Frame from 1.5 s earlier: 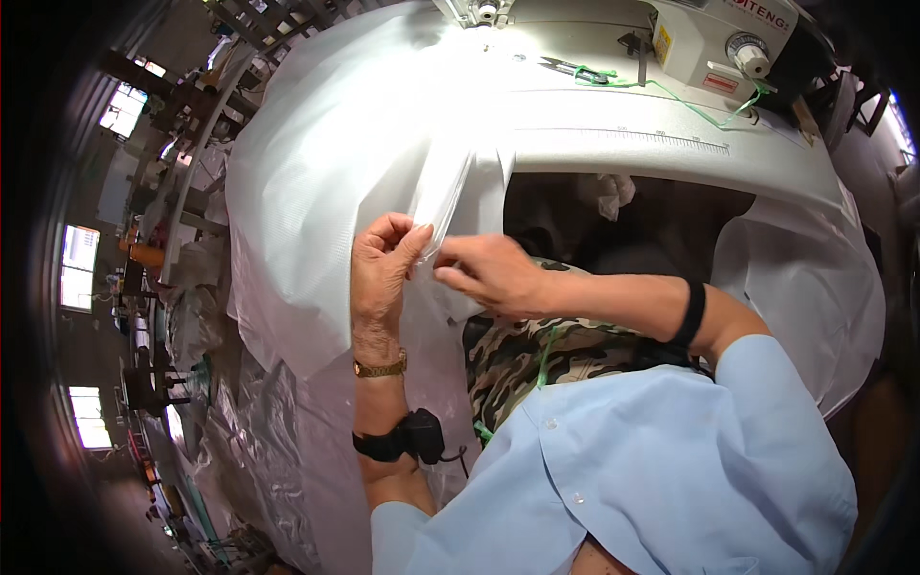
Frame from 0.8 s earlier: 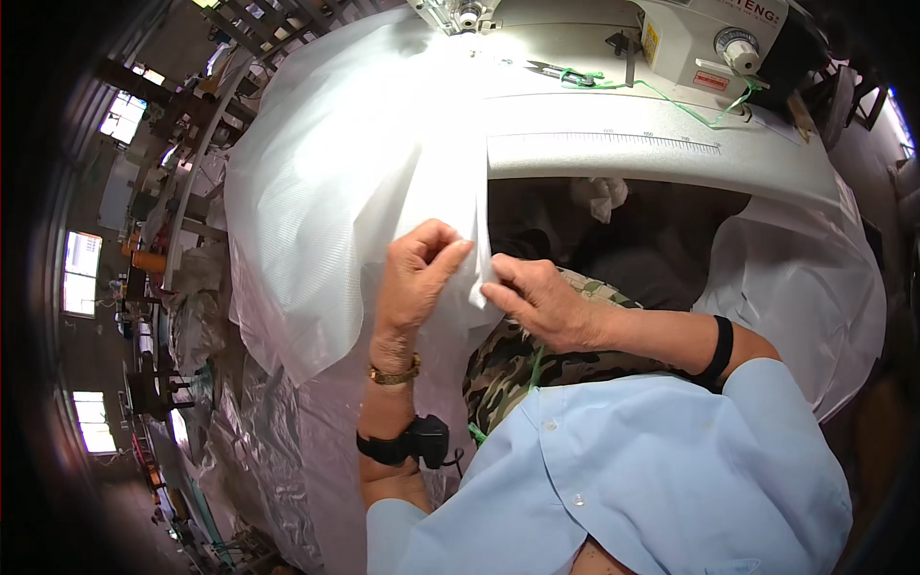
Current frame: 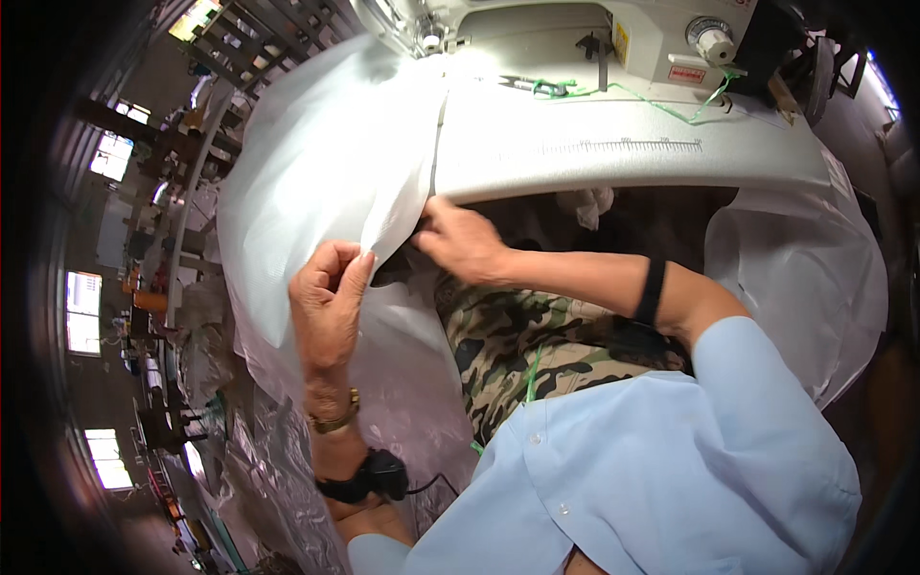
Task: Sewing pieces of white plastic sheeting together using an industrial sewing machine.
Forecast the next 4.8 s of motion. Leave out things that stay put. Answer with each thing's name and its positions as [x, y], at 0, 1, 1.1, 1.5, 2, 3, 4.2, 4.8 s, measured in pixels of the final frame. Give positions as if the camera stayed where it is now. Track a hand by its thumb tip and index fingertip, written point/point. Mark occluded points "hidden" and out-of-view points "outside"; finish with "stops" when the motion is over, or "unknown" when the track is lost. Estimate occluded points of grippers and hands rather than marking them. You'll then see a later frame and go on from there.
white plastic sheeting with clear liner: [338, 187] [326, 232] [326, 235] [322, 246] [321, 255] [340, 203] [321, 187] [333, 174]
left hand: [366, 253]/[366, 263] [452, 292]/[453, 296] [448, 293]/[451, 299] [451, 297]/[425, 271] [443, 284]/[435, 259] [467, 282]/[469, 275] [440, 161]/[440, 153] [438, 140]/[439, 129]
right hand: [421, 230]/[426, 224] [467, 277]/[455, 269] [465, 280]/[458, 271] [453, 284]/[456, 272] [441, 248]/[442, 234] [442, 156]/[447, 123] [465, 110]/[456, 106] [462, 116]/[454, 109]

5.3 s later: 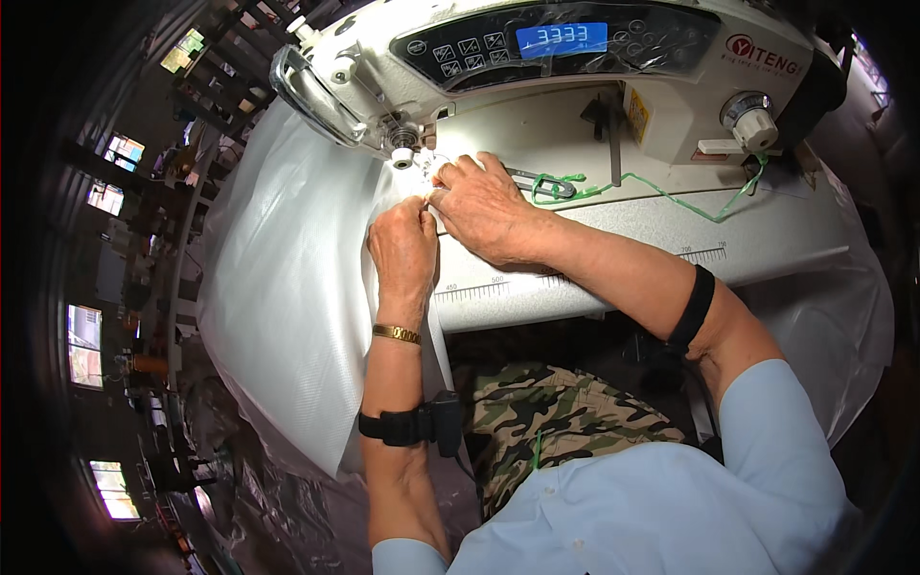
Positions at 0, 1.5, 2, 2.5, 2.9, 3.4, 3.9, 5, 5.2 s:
white plastic sheeting with clear liner: [309, 280] [335, 309] [345, 368] [346, 385] [341, 371] [329, 375] [342, 343] [359, 305] [359, 305]
left hand: [420, 212]/[421, 204] [295, 277]/[287, 281] [359, 420]/[360, 427] [288, 423]/[285, 419] [466, 438]/[444, 405] [453, 452]/[436, 423] [330, 311]/[324, 293] [335, 298]/[338, 288] [337, 303]/[337, 294]
right hand: [444, 211]/[444, 199] [464, 209]/[436, 197] [468, 188]/[463, 186] [464, 340]/[441, 325] [414, 392]/[389, 370] [477, 366]/[487, 357] [507, 313]/[540, 309] [519, 329]/[544, 321] [523, 334]/[545, 323]

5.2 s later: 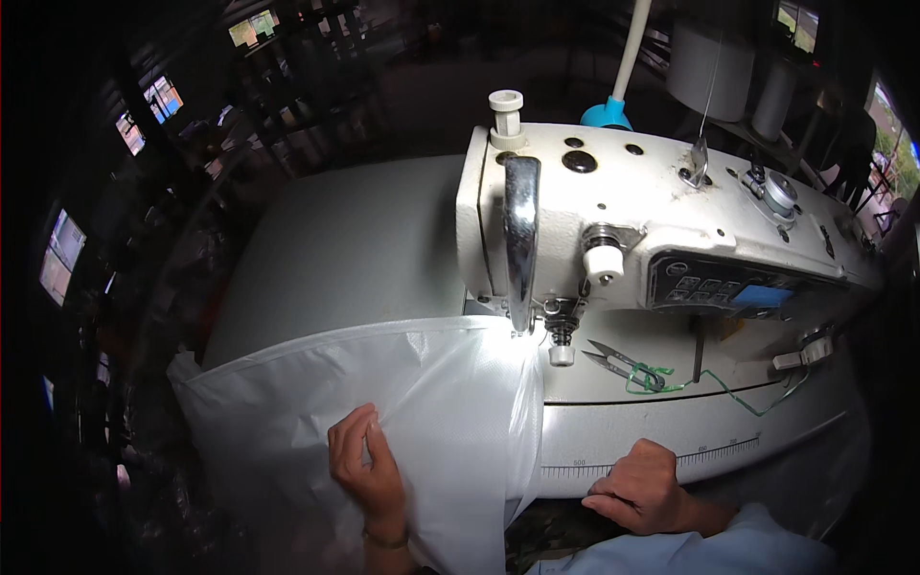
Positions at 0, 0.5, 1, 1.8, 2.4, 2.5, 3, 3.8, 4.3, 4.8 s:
white plastic sheeting with clear liner: [402, 438] [402, 438] [402, 438] [402, 438] [359, 459] [364, 489] [400, 546] [391, 508] [336, 521] [404, 537]
left hand: [371, 424]/[372, 414] [366, 429]/[371, 420] [373, 419]/[379, 415] [368, 404]/[369, 390] [525, 563]/[524, 537] outside/[544, 561] [360, 564]/[333, 543] [318, 560]/[278, 537] outside outside
right hand: [583, 504]/[604, 496] [582, 506]/[602, 498] [583, 495]/[605, 492] [574, 471]/[594, 467] [480, 531]/[489, 514] [473, 536]/[477, 521] outside [686, 564]/[643, 571] [571, 540]/[567, 542] [606, 526]/[630, 519]

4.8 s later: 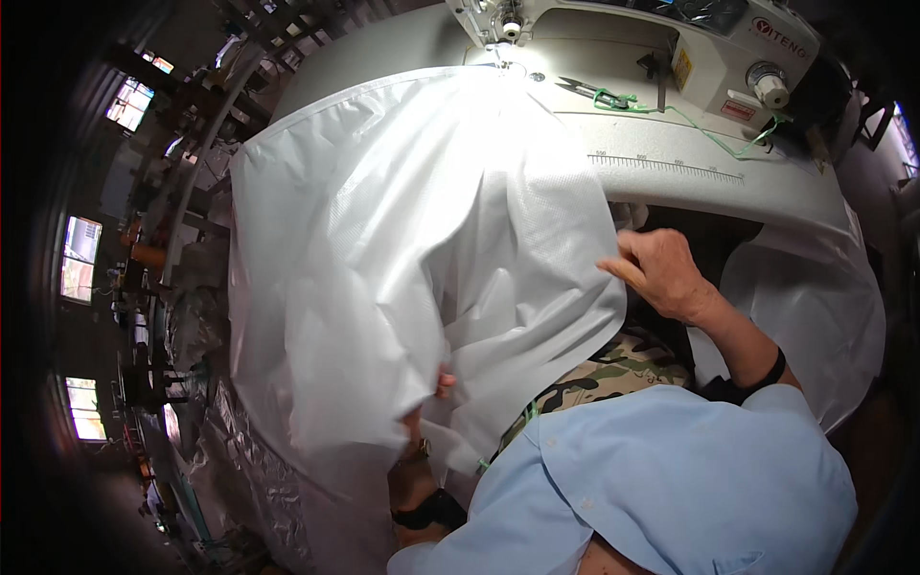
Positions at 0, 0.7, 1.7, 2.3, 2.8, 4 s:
white plastic sheeting with clear liner: [410, 259] [381, 258] [381, 253] [384, 250] [373, 251] [393, 248]
left hand: [341, 388]/[388, 336] [256, 259]/[251, 214] [320, 392]/[288, 371] [313, 359]/[279, 331] [421, 290]/[397, 270] [373, 356]/[368, 333]
right hand: [607, 262]/[633, 264] [447, 98]/[441, 102] [433, 193]/[432, 190] [456, 339]/[481, 338] [403, 236]/[391, 223] [531, 357]/[545, 377]

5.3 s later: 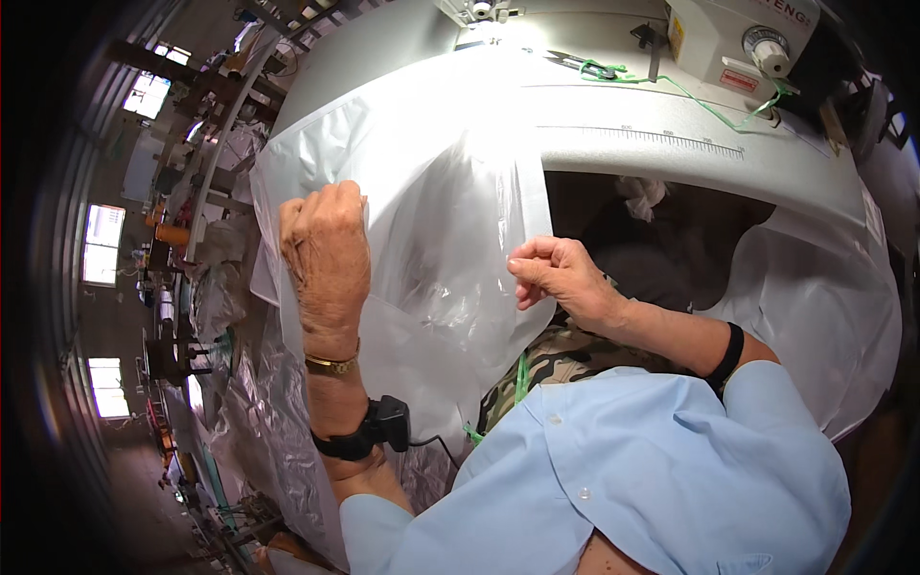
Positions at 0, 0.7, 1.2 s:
white plastic sheeting with clear liner: [402, 230] [394, 218] [394, 205]
left hand: [363, 203]/[352, 200] [469, 247]/[477, 255] [455, 232]/[460, 243]
right hand: [514, 259]/[510, 272] [477, 279]/[489, 272] [462, 292]/[458, 286]

